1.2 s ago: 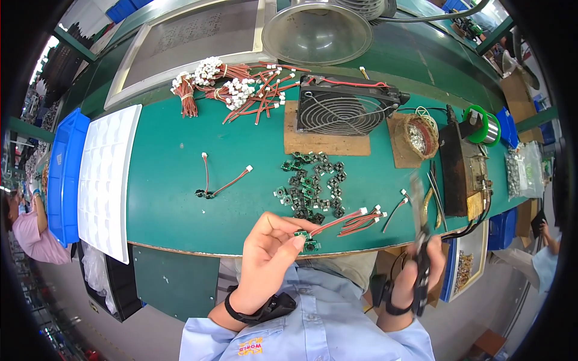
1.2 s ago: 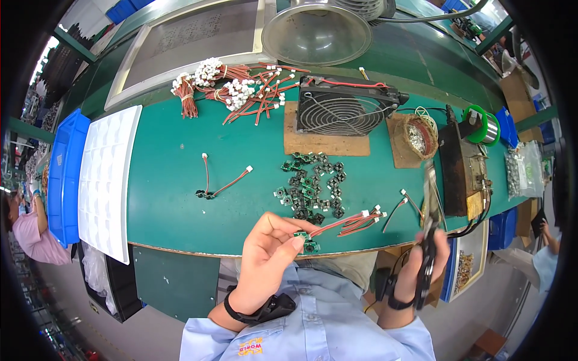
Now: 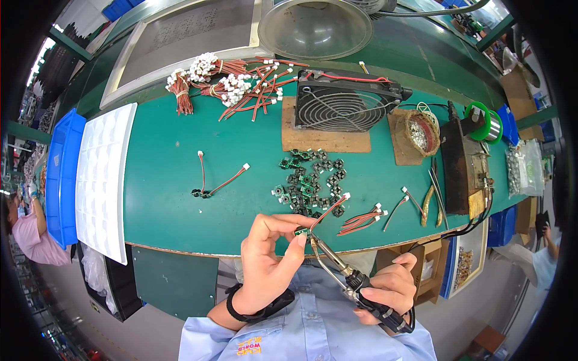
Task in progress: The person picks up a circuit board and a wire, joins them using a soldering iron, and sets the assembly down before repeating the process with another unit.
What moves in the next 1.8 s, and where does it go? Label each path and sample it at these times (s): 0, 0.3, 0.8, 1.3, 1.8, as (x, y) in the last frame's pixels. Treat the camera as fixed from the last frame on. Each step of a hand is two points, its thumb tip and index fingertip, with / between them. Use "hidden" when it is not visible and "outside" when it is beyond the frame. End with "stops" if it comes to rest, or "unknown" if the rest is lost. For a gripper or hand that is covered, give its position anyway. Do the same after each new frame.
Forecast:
black soldering iron with solder feeder: (356, 279) (356, 279) (438, 207) (360, 283) (357, 281)
right hand: (350, 309)/(360, 292) (354, 308)/(365, 291) (427, 209)/(443, 194) (360, 317)/(366, 292) (356, 317)/(363, 291)

